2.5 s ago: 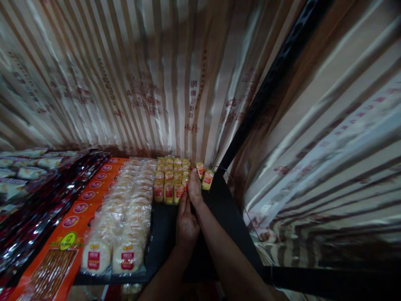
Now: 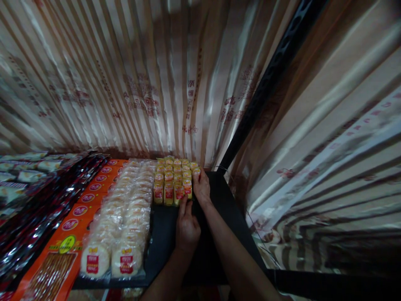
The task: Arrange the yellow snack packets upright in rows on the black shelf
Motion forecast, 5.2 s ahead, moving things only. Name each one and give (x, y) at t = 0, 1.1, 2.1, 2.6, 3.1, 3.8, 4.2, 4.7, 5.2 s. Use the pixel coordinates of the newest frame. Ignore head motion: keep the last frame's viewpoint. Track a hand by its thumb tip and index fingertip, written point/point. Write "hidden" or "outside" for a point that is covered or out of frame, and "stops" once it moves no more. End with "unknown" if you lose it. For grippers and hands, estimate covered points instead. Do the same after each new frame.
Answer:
yellow snack packet: hidden hidden hidden hidden hidden outside (194, 289) (207, 233) (206, 191)
left hand: (190, 217)/(193, 201) (190, 217)/(193, 201) (193, 255)/(204, 248) outside unknown

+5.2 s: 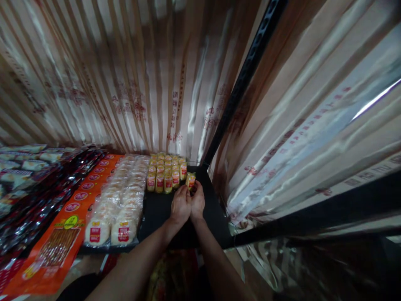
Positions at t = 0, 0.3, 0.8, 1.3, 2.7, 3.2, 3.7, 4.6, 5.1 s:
yellow snack packet: hidden hidden hidden hidden hidden hidden (147, 292) (152, 297) (166, 238)

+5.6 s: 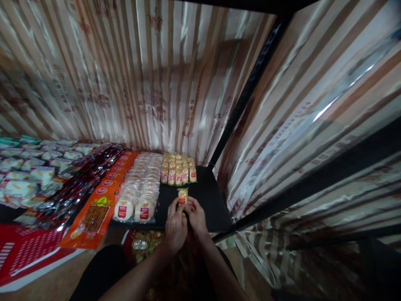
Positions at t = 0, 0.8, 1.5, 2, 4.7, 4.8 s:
yellow snack packet: (182, 197) (187, 182) stops
left hand: (181, 215)/(186, 203) (187, 195)/(188, 189) (187, 193)/(188, 186) (186, 194)/(188, 187) (153, 264)/(164, 252) (154, 258)/(161, 243)
right hand: (185, 204)/(186, 199) (190, 186)/(190, 183) stops

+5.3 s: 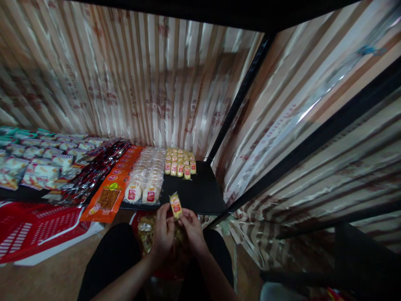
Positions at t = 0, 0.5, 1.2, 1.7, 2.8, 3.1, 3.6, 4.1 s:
yellow snack packet: (176, 206) (171, 177) (168, 172) stops
left hand: (170, 218)/(170, 205) (174, 193)/(173, 185) (171, 182)/(169, 178) (170, 182)/(169, 177) (164, 248)/(168, 245) (172, 247)/(176, 243) (169, 245)/(169, 233) (173, 229)/(175, 222)
right hand: (179, 214)/(179, 211) (173, 183)/(175, 182) (171, 177)/(170, 176) (171, 177)/(170, 174) (177, 239)/(173, 234) (174, 241)/(176, 232) (175, 232)/(176, 229) (181, 222)/(181, 216)

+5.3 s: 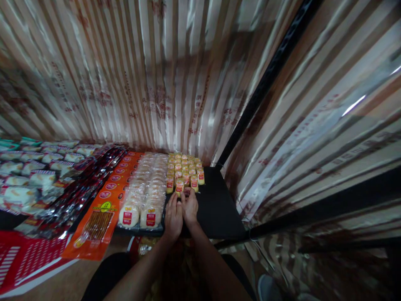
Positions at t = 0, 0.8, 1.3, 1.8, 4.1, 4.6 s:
left hand: (178, 204)/(178, 194) (179, 201)/(182, 194) (180, 198)/(182, 192) (179, 196)/(182, 190) (172, 249)/(170, 245) (160, 260)/(162, 247)
right hand: (184, 193)/(184, 190) (182, 196)/(178, 190) (182, 197)/(178, 188) (181, 196)/(178, 187) (178, 253)/(173, 248) (176, 258)/(174, 247)

